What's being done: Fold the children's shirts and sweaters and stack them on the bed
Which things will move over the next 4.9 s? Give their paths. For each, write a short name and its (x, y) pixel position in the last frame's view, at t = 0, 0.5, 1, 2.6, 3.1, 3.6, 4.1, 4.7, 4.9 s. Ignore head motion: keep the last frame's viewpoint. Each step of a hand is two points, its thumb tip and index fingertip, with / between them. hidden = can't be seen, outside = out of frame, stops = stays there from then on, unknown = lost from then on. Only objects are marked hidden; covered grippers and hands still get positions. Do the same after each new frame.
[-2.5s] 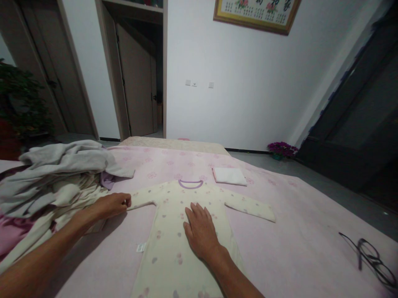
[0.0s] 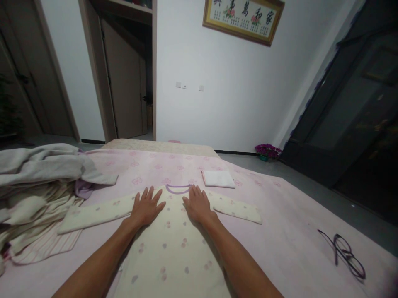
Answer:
cream patterned child's shirt with purple collar: (174, 233) (174, 233) hidden (180, 245) (183, 245) (185, 230) (186, 231) stops
left hand: (164, 203)/(161, 191) (124, 210)/(130, 198) unknown
right hand: (186, 197)/(192, 187) (189, 200)/(191, 191) (190, 201)/(189, 196) (196, 197)/(193, 195) (192, 199)/(186, 194) (163, 259)/(154, 257) (157, 275)/(152, 269) (148, 281)/(153, 276) (148, 283)/(150, 279)

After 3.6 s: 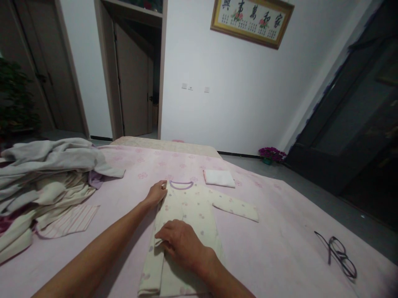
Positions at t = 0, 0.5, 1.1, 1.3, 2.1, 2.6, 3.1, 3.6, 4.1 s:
cream patterned child's shirt with purple collar: (185, 220) (186, 222) (186, 223) (185, 223) (187, 229) (187, 229) (190, 230) (187, 230) (182, 230)
left hand: (167, 190)/(167, 182) (166, 186)/(167, 181) (166, 185)/(168, 180) (173, 191)/(170, 183) (173, 193)/(170, 184) (184, 238)/(183, 216) (187, 216)/(188, 203) (188, 209)/(185, 200) (165, 181)/(163, 173)
right hand: (164, 243)/(157, 241) (159, 257)/(155, 251) (151, 259)/(155, 256) (151, 261)/(152, 259) outside/(141, 281) (243, 206)/(242, 199) (240, 200)/(240, 201) (220, 197)/(216, 194) (212, 221)/(206, 211)

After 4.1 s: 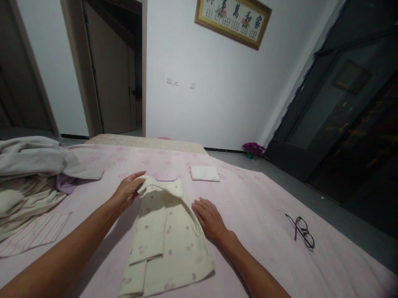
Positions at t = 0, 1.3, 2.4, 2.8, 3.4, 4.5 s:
cream patterned child's shirt with purple collar: (167, 227) (165, 216) (165, 222) (164, 221) (164, 221) (162, 230)
left hand: (148, 179)/(146, 172) (183, 235)/(192, 232) (177, 266)/(188, 263) (186, 245)/(191, 230) outside/(203, 278) (136, 237)/(142, 242)
right hand: (197, 215)/(191, 206) (185, 187)/(184, 179) (181, 188)/(181, 180) (177, 187)/(177, 178) (166, 204)/(168, 191) (188, 242)/(178, 239)

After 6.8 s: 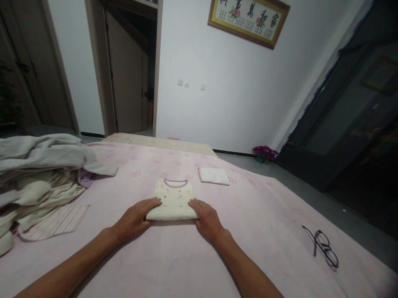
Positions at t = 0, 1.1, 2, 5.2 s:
cream patterned child's shirt with purple collar: (173, 203) (167, 204) (169, 204) (215, 173)
left hand: (145, 219)/(161, 202) (149, 200)/(145, 190) (156, 219)/(168, 201) (159, 200)/(163, 200)
right hand: (199, 220)/(188, 204) (189, 199)/(192, 191) (176, 203)/(175, 193) (213, 179)/(213, 176)

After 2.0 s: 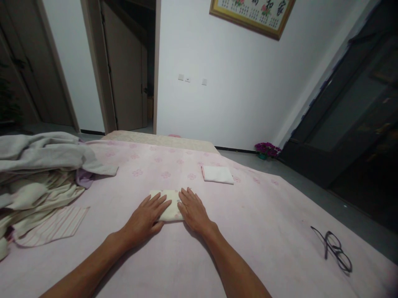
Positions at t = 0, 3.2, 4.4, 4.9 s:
cream patterned child's shirt with purple collar: (172, 205) (220, 172) stops
light gray ribbed sweater: (42, 155) (42, 155) (42, 155) (12, 164)
left hand: (160, 221)/(171, 202) (162, 201)/(166, 201) (158, 198)/(165, 194) (71, 162)/(73, 150)
right hand: (180, 204)/(178, 194) (218, 178)/(218, 175) (193, 202)/(191, 195) (193, 205)/(190, 197)

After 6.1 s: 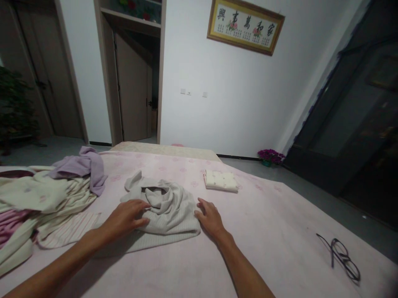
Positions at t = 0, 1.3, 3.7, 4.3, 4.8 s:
light gray ribbed sweater: (162, 213) (156, 211) (181, 232) (182, 239) (184, 242)
left hand: (147, 216)/(150, 208) (164, 199)/(166, 203) (150, 176)/(146, 179) (170, 199)/(173, 193) (178, 212)/(175, 199)
right hand: (198, 210)/(198, 200) (191, 209)/(193, 192) (221, 182)/(221, 187) (211, 194)/(211, 193) (208, 193)/(207, 191)

